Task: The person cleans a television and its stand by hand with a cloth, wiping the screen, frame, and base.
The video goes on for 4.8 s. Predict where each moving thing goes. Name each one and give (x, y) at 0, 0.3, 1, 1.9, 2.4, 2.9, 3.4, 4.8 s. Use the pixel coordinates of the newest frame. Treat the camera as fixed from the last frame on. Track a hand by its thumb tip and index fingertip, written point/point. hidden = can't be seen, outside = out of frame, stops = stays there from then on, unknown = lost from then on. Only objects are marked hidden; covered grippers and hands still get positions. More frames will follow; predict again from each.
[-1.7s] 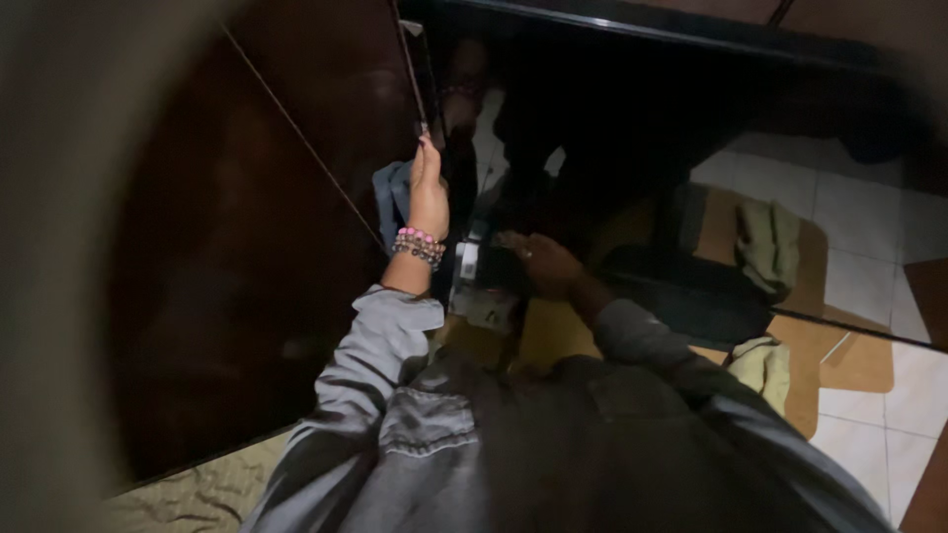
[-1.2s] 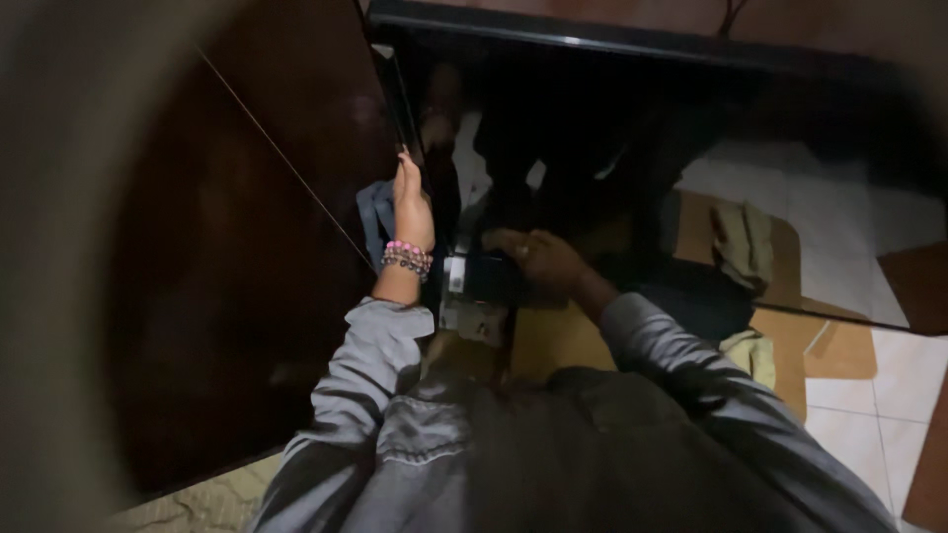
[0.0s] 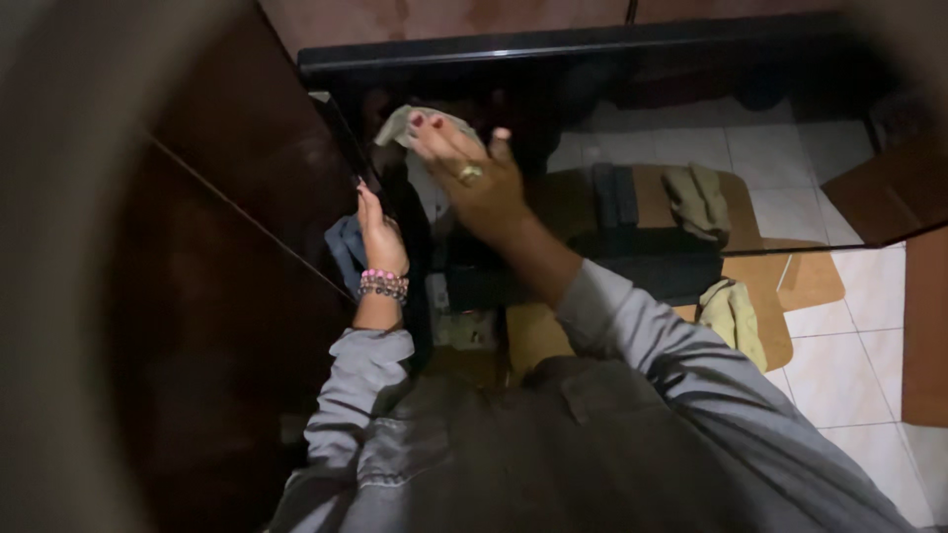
small grey-green cloth: (418, 127) (733, 91) (599, 101) (710, 74) (605, 257) (762, 125) (659, 230) (643, 260)
left hand: (365, 190)/(368, 175) (365, 191)/(372, 176) (556, 75)/(575, 4) (563, 63)/(588, 19) (558, 64)/(585, 18) (564, 60)/(593, 8) (572, 61)/(592, 23) (574, 66)/(586, 27)
right hand: (448, 156)/(432, 130) (689, 124)/(728, 78) (592, 127)/(609, 89) (647, 116)/(713, 94) (600, 247)/(616, 249) (690, 155)/(730, 142) (640, 225)/(666, 228) (657, 242)/(636, 224)

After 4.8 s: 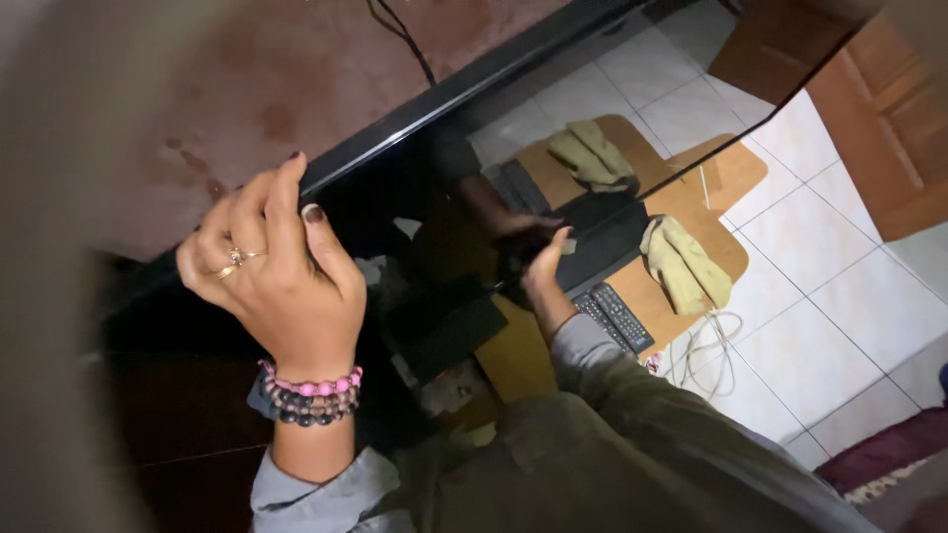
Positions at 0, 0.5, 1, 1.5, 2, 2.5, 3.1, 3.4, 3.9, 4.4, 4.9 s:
small grey-green cloth: (564, 244) outside (595, 218) outside (620, 180) (676, 107) (655, 145) (636, 195) outside (693, 138) (706, 123)
left hand: (306, 210)/(295, 167) (439, 124)/(416, 81) (453, 115)/(453, 74) (457, 109)/(457, 67) (459, 117)/(458, 78) (461, 112)/(458, 71) (462, 115)/(458, 71) (472, 116)/(464, 67) outside outside outside
right hand: (565, 224)/(541, 214) (634, 81)/(654, 6) (588, 204)/(591, 201) (688, 70)/(699, 17) (613, 180)/(628, 160) (676, 123)/(673, 110) (639, 156)/(645, 141) (635, 179)/(624, 167) outside (660, 155)/(685, 135) (690, 125)/(722, 112)

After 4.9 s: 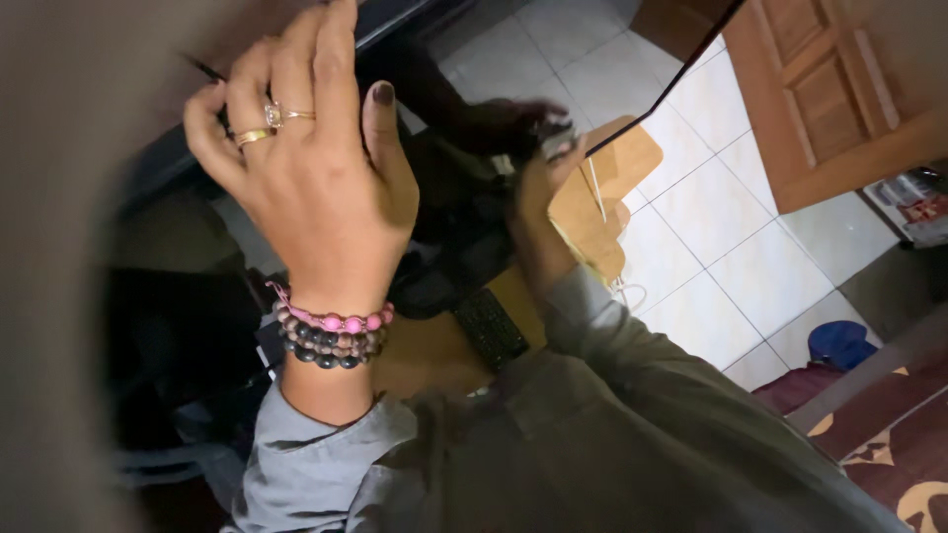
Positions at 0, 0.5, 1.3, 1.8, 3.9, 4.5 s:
small grey-green cloth: (560, 144) outside (630, 63) outside hidden (651, 92)
left hand: (377, 101)/(343, 11) outside outside outside outside outside
right hand: (543, 146)/(577, 131) outside (598, 84)/(648, 37) outside outside (633, 90)/(626, 79)

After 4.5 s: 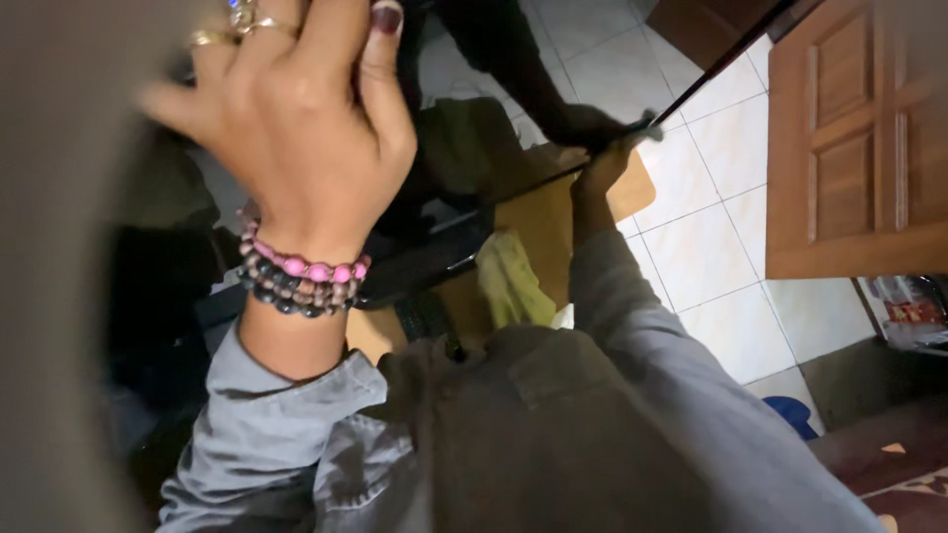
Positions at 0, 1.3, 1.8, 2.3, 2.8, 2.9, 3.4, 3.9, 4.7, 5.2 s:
small grey-green cloth: (641, 133) hidden hidden (370, 272) (370, 318) (386, 321) (371, 361) (368, 353) (359, 351) (359, 351)
yellow cloth: (512, 281) (512, 281) (512, 281) (512, 281) (512, 281) (512, 281) (500, 264) (352, 290) (401, 268) (401, 262)
right hand: (623, 128)/(621, 112) (522, 198)/(519, 193) (481, 209)/(479, 204) (371, 281)/(369, 278) (369, 325)/(364, 317) (384, 331)/(383, 318) (483, 296)/(498, 260) (363, 307)/(335, 293) (373, 291)/(351, 281) (402, 287)/(370, 276)

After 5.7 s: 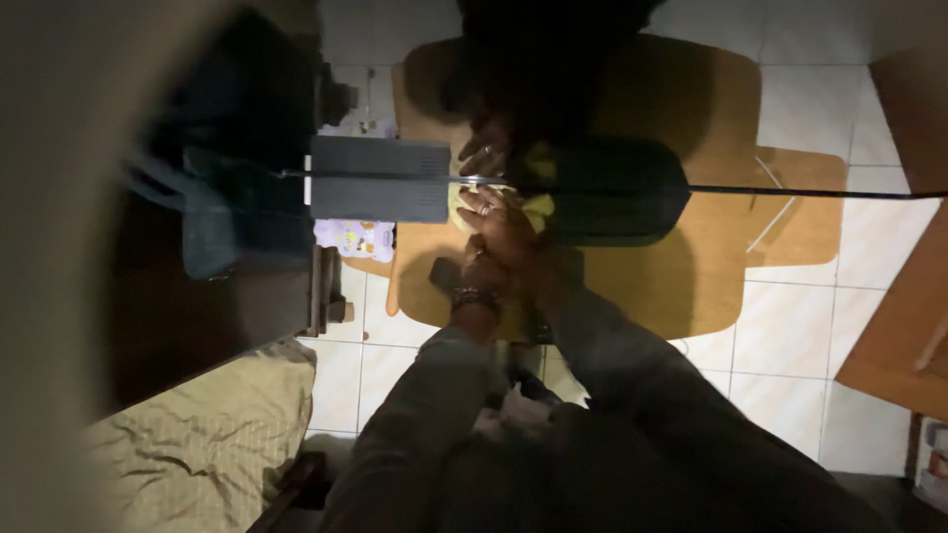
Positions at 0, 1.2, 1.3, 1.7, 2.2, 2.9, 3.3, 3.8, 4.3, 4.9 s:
yellow cloth: (501, 209) (589, 219) (608, 221) (633, 233) (630, 233) (656, 230) (580, 224) (699, 219) (550, 222) (651, 226)
left hand: (520, 266)/(510, 239) (531, 280)/(518, 240) (533, 287)/(521, 246) (556, 306)/(543, 257) (572, 321)/(552, 266) (623, 269)/(599, 241) (611, 262)/(588, 238) (607, 256)/(587, 236) (611, 266)/(596, 250) (601, 253)/(584, 237)
right hand: (477, 222)/(467, 208) (586, 241)/(574, 217) (614, 238)/(602, 217) (616, 275)/(618, 233) (627, 263)/(617, 228) (667, 240)/(646, 230) (600, 233)/(570, 225) (699, 220)/(687, 201) (572, 233)/(541, 221) (647, 244)/(630, 218)

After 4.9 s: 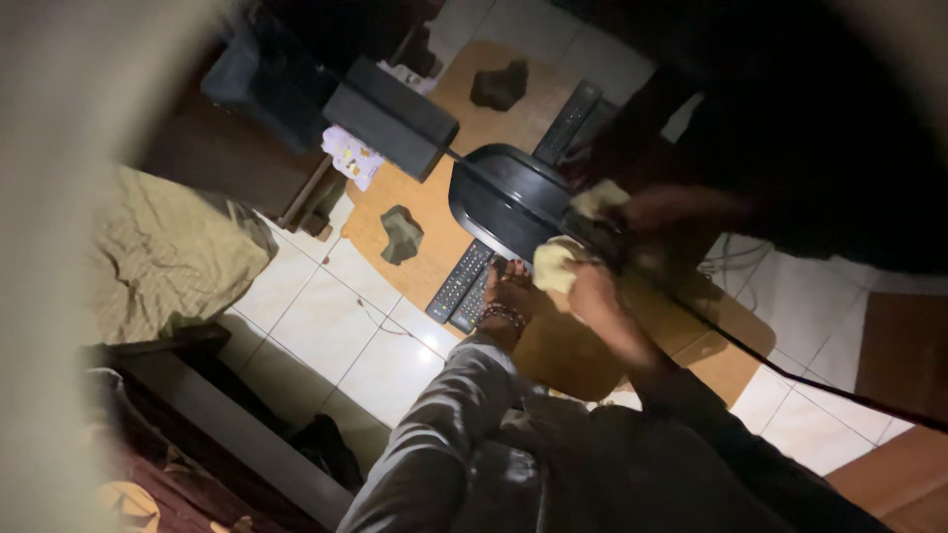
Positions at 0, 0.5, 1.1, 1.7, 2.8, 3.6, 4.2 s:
yellow cloth: (560, 266) (503, 219) (520, 235) (524, 237) (538, 245) (571, 279) (569, 271)
right hand: (557, 287)/(556, 259) (523, 243)/(510, 220) (538, 267)/(531, 229) (542, 264)/(530, 236) (553, 276)/(530, 248) (557, 310)/(553, 268) (558, 301)/(564, 261)

